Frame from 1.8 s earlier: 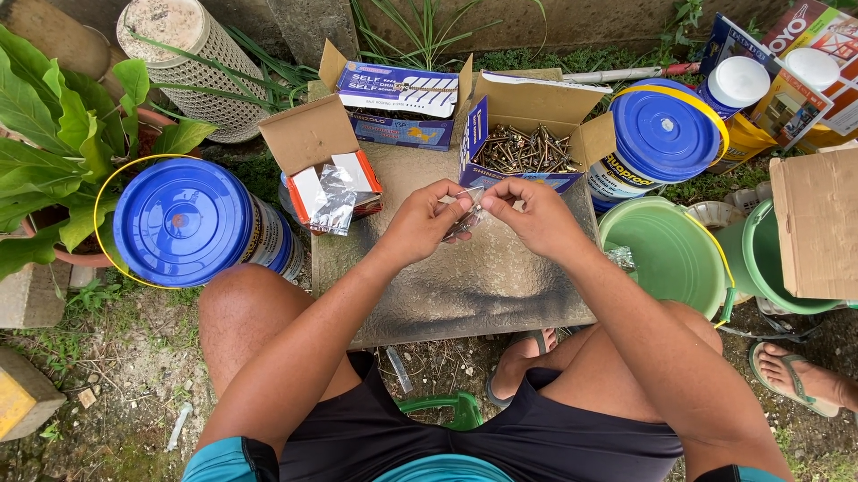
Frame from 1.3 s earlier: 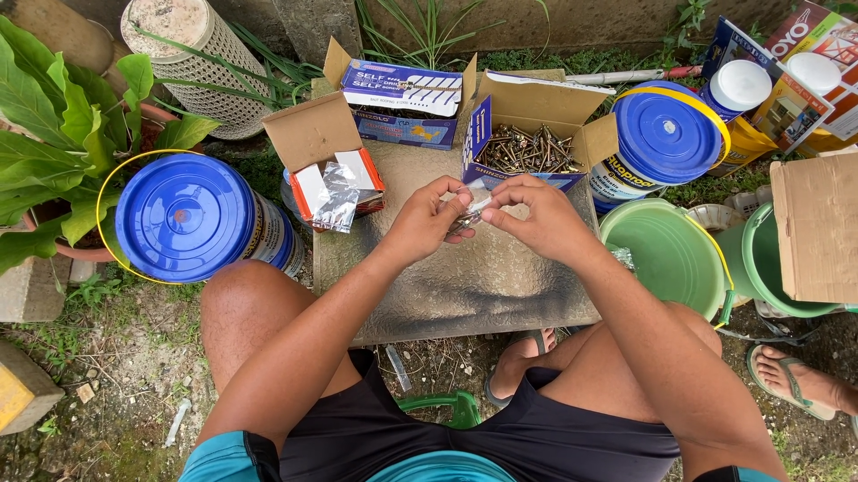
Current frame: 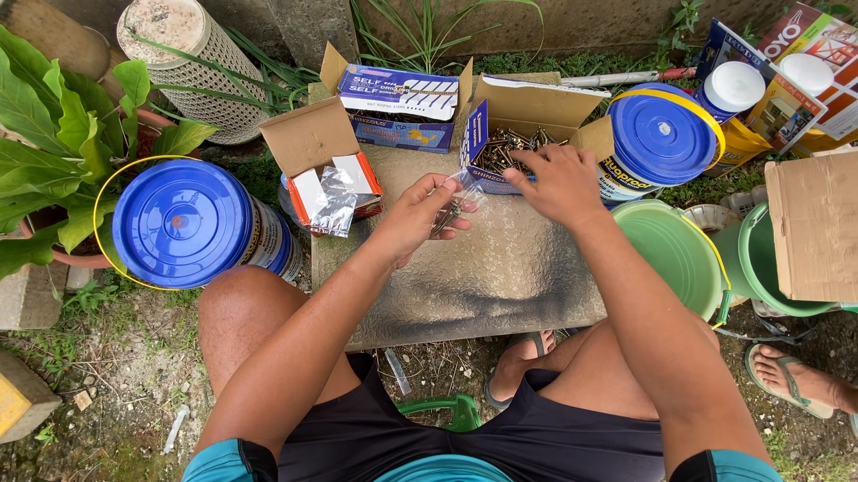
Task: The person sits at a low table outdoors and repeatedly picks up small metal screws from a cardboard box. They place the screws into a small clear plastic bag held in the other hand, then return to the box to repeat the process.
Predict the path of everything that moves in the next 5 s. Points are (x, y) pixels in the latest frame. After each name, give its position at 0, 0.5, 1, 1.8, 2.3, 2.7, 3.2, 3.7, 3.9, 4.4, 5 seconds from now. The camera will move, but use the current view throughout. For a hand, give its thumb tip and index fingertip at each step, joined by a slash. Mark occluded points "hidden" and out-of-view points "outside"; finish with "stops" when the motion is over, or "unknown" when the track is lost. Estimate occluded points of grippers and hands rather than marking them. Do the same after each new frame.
small clear plastic bag of screws: (456, 205) (450, 199) (458, 205) (462, 220) (463, 220) (467, 219) (468, 220) (467, 214) (467, 215) (467, 213) (462, 210)
metal screw: hidden hidden (506, 185) (473, 209) hidden hidden hidden hidden hidden hidden hidden
left hand: (452, 180)/(459, 188) (445, 174)/(455, 184) (457, 187)/(467, 190) (462, 196)/(481, 199) (463, 194)/(484, 193) (473, 205)/(485, 209) (468, 200)/(483, 207) (459, 184)/(477, 196) (460, 193)/(476, 200) (458, 195)/(471, 202) (453, 187)/(467, 198)
right hand: (505, 165)/(512, 157) (514, 165)/(515, 151) (521, 180)/(520, 172) (480, 213)/(479, 203) (478, 225)/(482, 208) (483, 219)/(491, 211) (481, 231)/(487, 209) (479, 231)/(480, 205) (484, 229)/(480, 210) (495, 186)/(504, 170) (508, 185)/(518, 171)

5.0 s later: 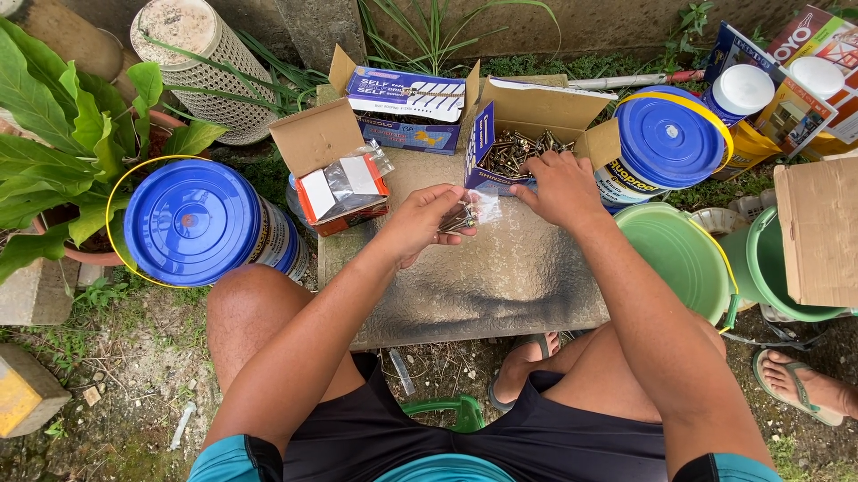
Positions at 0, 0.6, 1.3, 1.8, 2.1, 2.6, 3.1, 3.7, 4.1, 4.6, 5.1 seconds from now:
small clear plastic bag of screws: (468, 212) (463, 202) (462, 199) (459, 196) (471, 207) (464, 211) (468, 209) (468, 213) (468, 213) (469, 219) (470, 220)
metal screw: hidden hidden (539, 155) (509, 178) (491, 201) hidden hidden hidden hidden hidden hidden
left hand: (460, 189)/(473, 200) (452, 180)/(468, 188) (449, 177)/(465, 185) (446, 173)/(463, 182) (460, 185)/(478, 198) (456, 183)/(477, 194) (456, 180)/(480, 193) (464, 188)/(483, 197) (464, 190)/(482, 192) (469, 192)/(487, 203) (472, 204)/(487, 196)
right hand: (514, 187)/(524, 173) (510, 193)/(512, 178) (540, 161)/(536, 152) (530, 178)/(530, 170) (501, 207)/(501, 193) (492, 207)/(482, 200) (487, 213)/(485, 205) (481, 213)/(486, 203) (475, 214)/(480, 197) (478, 217)/(487, 206) (482, 211)/(484, 204)

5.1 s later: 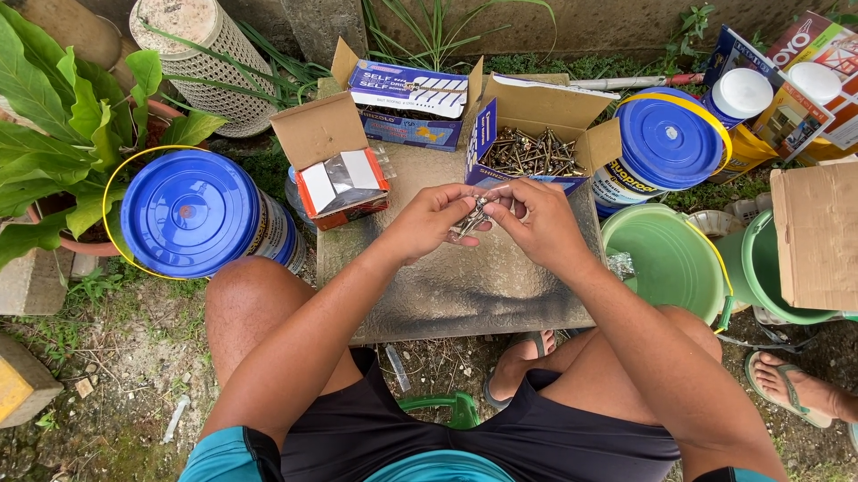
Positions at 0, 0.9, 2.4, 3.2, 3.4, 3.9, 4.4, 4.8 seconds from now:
small clear plastic bag of screws: (472, 217) (474, 202) (465, 186) (467, 187) stops
metal screw: hidden hidden hidden hidden hidden (553, 156) (520, 180) (509, 183)
left hand: (475, 201)/(490, 193) (462, 179)/(474, 179) (443, 169)/(457, 168) (443, 172)/(457, 168) (444, 172)/(458, 168) (445, 170)/(458, 167) (445, 172)/(458, 169) (448, 178)/(461, 176)
right hand: (485, 208)/(487, 200) (483, 214)/(484, 188) (489, 196)/(499, 171) (524, 186)/(523, 178) (521, 188)/(521, 176) (562, 142)/(556, 138) (538, 191)/(524, 169) (530, 178)/(525, 177)

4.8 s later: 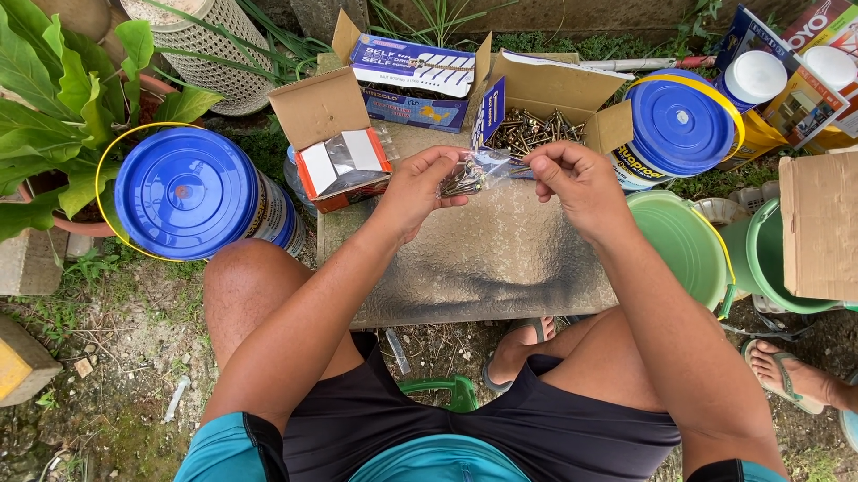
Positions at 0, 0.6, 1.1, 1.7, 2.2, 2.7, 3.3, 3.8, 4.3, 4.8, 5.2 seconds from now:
small clear plastic bag of screws: (472, 173) (476, 180) (475, 185) (478, 179) (481, 186) (489, 180) (496, 190) (498, 192) (493, 201) (497, 205) (507, 200)
metal screw: (515, 163) (493, 178) hidden hidden hidden hidden hidden hidden hidden hidden hidden
left hand: (452, 157)/(465, 155) (460, 160)/(477, 160) (460, 162)/(477, 161) (460, 159)/(479, 158) (470, 165)/(485, 160) (490, 190)/(486, 161) (487, 182)/(489, 171) (488, 194)/(485, 175) (474, 188)/(477, 177) (479, 189)/(484, 181) (498, 202)/(494, 180)
right hand: (537, 158)/(531, 157) (507, 179)/(513, 169) (499, 189)/(497, 181) (500, 191)/(503, 176) (500, 183)/(501, 176) (507, 180)/(508, 172) (517, 176)/(511, 149) (509, 179)/(503, 171) (523, 198)/(494, 180) (512, 196)/(497, 194) (517, 197)/(514, 168)

